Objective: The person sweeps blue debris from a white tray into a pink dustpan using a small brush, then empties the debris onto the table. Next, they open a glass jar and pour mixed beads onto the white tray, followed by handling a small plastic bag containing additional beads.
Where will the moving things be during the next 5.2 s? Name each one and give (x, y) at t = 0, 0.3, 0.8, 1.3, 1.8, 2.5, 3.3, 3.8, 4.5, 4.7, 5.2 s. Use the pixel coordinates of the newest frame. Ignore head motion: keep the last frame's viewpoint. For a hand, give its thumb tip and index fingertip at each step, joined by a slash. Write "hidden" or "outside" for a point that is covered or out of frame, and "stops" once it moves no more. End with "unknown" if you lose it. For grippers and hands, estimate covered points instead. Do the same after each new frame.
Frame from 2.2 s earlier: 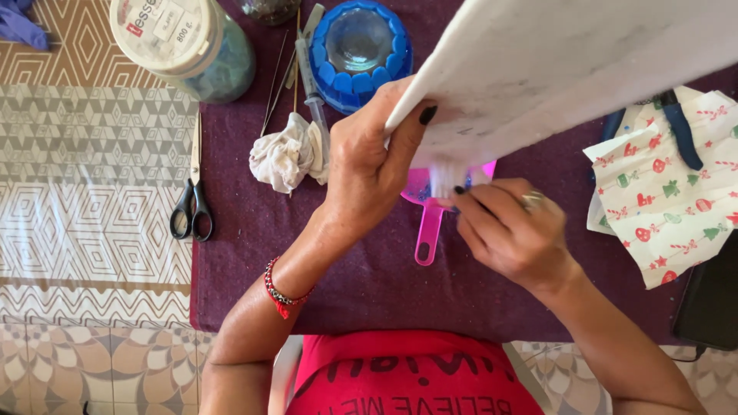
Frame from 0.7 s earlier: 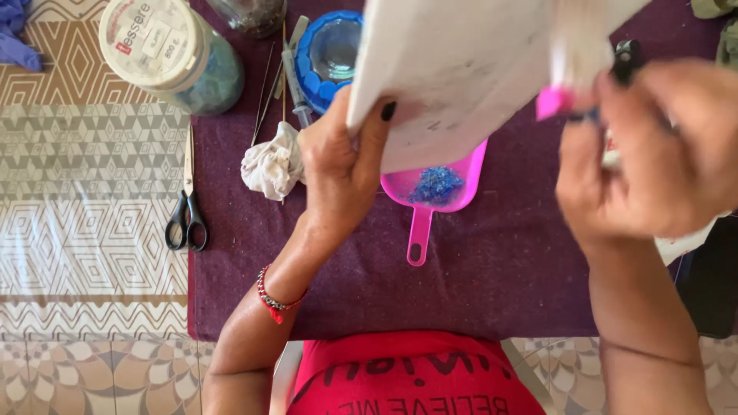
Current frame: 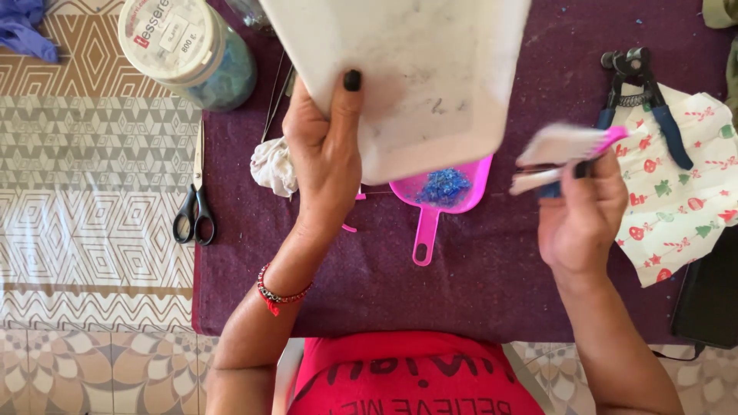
white foam tray: (409, 69) (381, 86) (355, 118) (338, 111) (311, 212) (250, 210) stops
pink dustpan: (441, 187) (441, 187) (453, 170) (459, 167) (470, 152) (472, 145) (547, 80) (546, 65) (521, 77) (512, 76) (522, 72)
small pink brush with blue handle: (567, 156) (530, 198) (420, 272) (439, 258) (465, 238) (549, 226) outside (598, 1) outside (527, 12) outside
left hand: (349, 79)/(348, 64) (322, 88)/(298, 59) (293, 126)/(282, 85) (276, 108)/(248, 48) (256, 199)/(264, 162) (474, 222)/(457, 175) (513, 137)/(519, 132) (512, 108)/(511, 98) (486, 126)/(483, 120) stops
right hand: (566, 165)/(565, 149) (496, 222)/(478, 221) (424, 263)/(443, 255) (423, 259)/(457, 241) (431, 250)/(476, 232) (555, 255)/(542, 219) outside outside/(625, 16) outside (539, 13)/(522, 4) outside

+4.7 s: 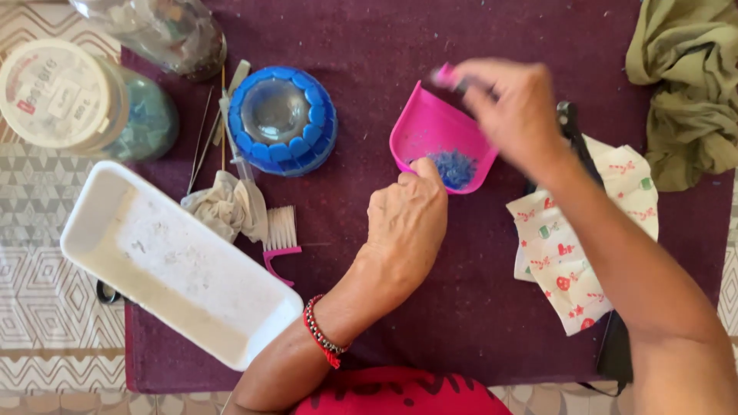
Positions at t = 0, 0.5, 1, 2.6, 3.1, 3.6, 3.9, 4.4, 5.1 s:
pink dustpan: (442, 141) (451, 137) (448, 134) (413, 145) (409, 137) (405, 120) (406, 115) (406, 119) (401, 119)
small pink brush with blue handle: (453, 80) outside (483, 52) (375, 2) outside outside (419, 28) (430, 18) (403, 28)
left hand: (417, 186)/(418, 179) (419, 183)/(421, 177) (421, 178)/(418, 166) (393, 197)/(389, 173) (406, 187)/(391, 180) (396, 174)/(400, 166) (397, 170)/(398, 162) (393, 174)/(396, 167) (391, 172)/(391, 165)
right hand: (465, 81)/(448, 72) outside (505, 43)/(479, 32) (365, 37)/(378, 4) outside outside (440, 11)/(410, 10) (445, 7)/(422, 7) (424, 31)/(398, 39)

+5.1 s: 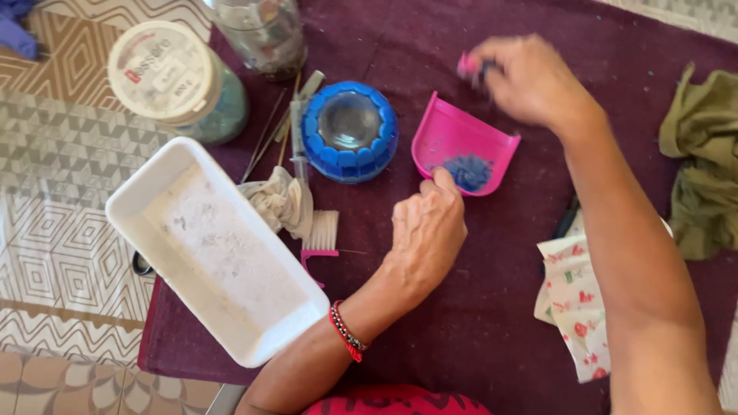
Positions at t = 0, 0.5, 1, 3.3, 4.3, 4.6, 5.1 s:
pink dustpan: (464, 148) (464, 150) (476, 167) (555, 132) (525, 161) (508, 174) (492, 189)
small pink brush with blue handle: (474, 68) (481, 12) (541, 82) (604, 58) (653, 101) (521, 163) (530, 175)
left hand: (439, 194)/(441, 188) (437, 202)/(440, 191) (441, 218)/(450, 212) (516, 152)/(520, 154) (470, 198)/(490, 173) (463, 203)/(476, 169) (451, 222)/(464, 189)
right hand: (493, 74)/(467, 76) (506, 24)/(498, 19) (560, 89)/(542, 71) (611, 64)/(606, 65) (662, 106)/(655, 96) (538, 158)/(529, 141) (523, 181)/(518, 173)

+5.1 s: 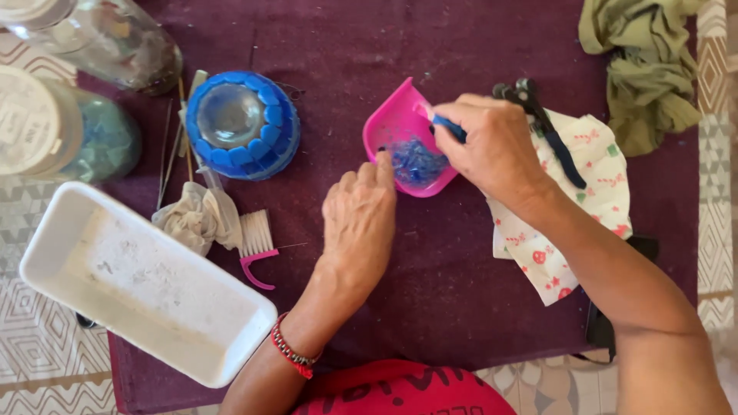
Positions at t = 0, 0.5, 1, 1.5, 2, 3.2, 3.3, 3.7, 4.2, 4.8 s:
pink dustpan: (409, 144) (398, 161) (402, 205) (405, 208) (366, 217) (387, 223) (402, 210) (411, 184) (396, 163) (348, 344)
small pink brush with blue handle: (441, 120) (415, 128) (483, 123) (477, 133) (460, 80) (466, 141) (485, 124) (451, 150) (452, 113) (421, 228)
left hand: (378, 190)/(381, 153) (363, 216)/(365, 173) (364, 240)/(366, 210) (372, 245)/(368, 216) (347, 261)/(336, 236) (356, 267)/(349, 233) (373, 258)/(350, 225) (388, 241)/(344, 207) (372, 210)/(333, 165) (322, 374)/(304, 338)
right hand: (435, 128)/(428, 121) (420, 130)/(410, 122) (492, 132)/(494, 128) (489, 152)/(487, 145) (472, 87)/(479, 97) (490, 137)/(480, 142) (506, 116)/(496, 109) (469, 150)/(458, 129) (470, 96)/(464, 70) (439, 210)/(434, 198)

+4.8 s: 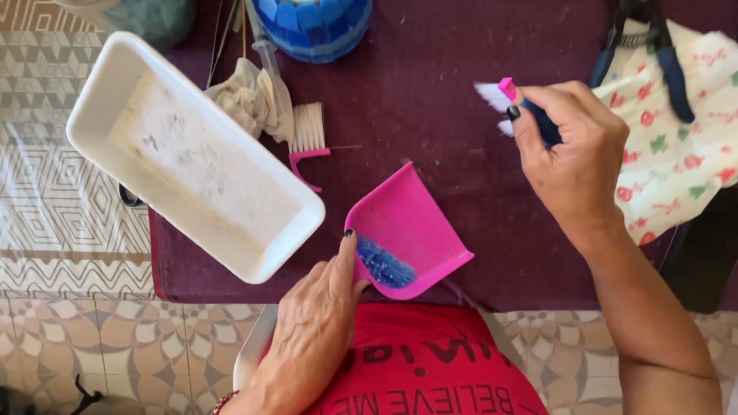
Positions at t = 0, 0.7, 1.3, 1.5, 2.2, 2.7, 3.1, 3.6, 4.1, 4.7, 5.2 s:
white foam tray: (194, 156) (194, 156) (194, 156) (194, 156) (194, 156) (194, 156) (194, 156) (174, 161) (302, 137) (440, 210) (413, 183)
pink dustpan: (405, 234) (385, 238) (360, 263) (360, 263) (444, 192) (492, 25) outside outside stops
small pink brush with blue handle: (513, 104) (493, 137) (481, 195) (447, 225) (483, 160) (511, 8) outside stops
crumpled white rag: (251, 100) (251, 100) (251, 100) (251, 100) (251, 100) (251, 100) (251, 100) (251, 100) (251, 100) (251, 100) (204, 92)
left hand: (363, 277)/(349, 235) (343, 288)/(331, 242) (287, 311)/(304, 254) (286, 306)/(305, 253) (399, 251)/(371, 200) (452, 183)/(401, 107) (446, 190)/(446, 139) (279, 186)/(282, 132) (162, 241)/(121, 211) (294, 143)/(295, 129) (261, 127)/(266, 115)
right hand: (523, 103)/(520, 88) (502, 145)/(503, 136) (488, 207)/(486, 194) (449, 239)/(450, 240) (504, 158)/(497, 127) (526, 4)/outside outside (301, 208)/(303, 178) (420, 130)/(409, 90) (525, 147)/(497, 134) (498, 130)/(483, 115)

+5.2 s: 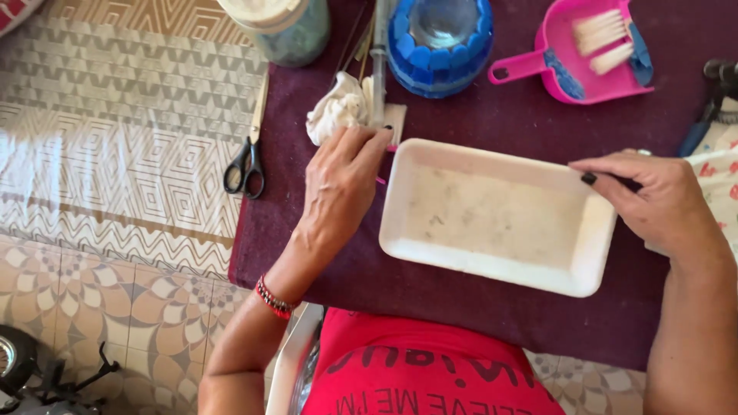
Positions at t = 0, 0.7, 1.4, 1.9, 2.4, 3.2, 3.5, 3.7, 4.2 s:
white foam tray: (496, 216) (477, 214) (477, 214) (477, 214) (477, 214) (477, 214) (477, 214) (473, 214) (478, 203)
pink dustpan: (588, 52) (588, 52) (588, 52) (588, 52) (588, 52) outside outside stops
crumpled white rag: (339, 110) (341, 97) (485, 150) (528, 117) (681, 101) (602, 126) stops
blue mosaic glass bowl: (439, 41) (439, 41) (439, 41) (439, 41) (443, 36) (511, 44) (521, 45) (512, 46) (512, 46)
left hand: (381, 146)/(389, 136) (305, 128)/(309, 104) (481, 143)/(464, 147) (461, 107)/outside (458, 88)/outside (511, 104)/outside (522, 124)/outside (448, 85)/(431, 0) (393, 150)/(384, 103)
right hand: (587, 180)/(574, 164) (524, 178)/(520, 148) (478, 173)/(526, 169) (513, 134)/(526, 116) (547, 139)/(572, 123) (619, 45)/(629, 28) (531, 210)/(539, 186) (547, 198)/(529, 174) (547, 167)/(531, 154)

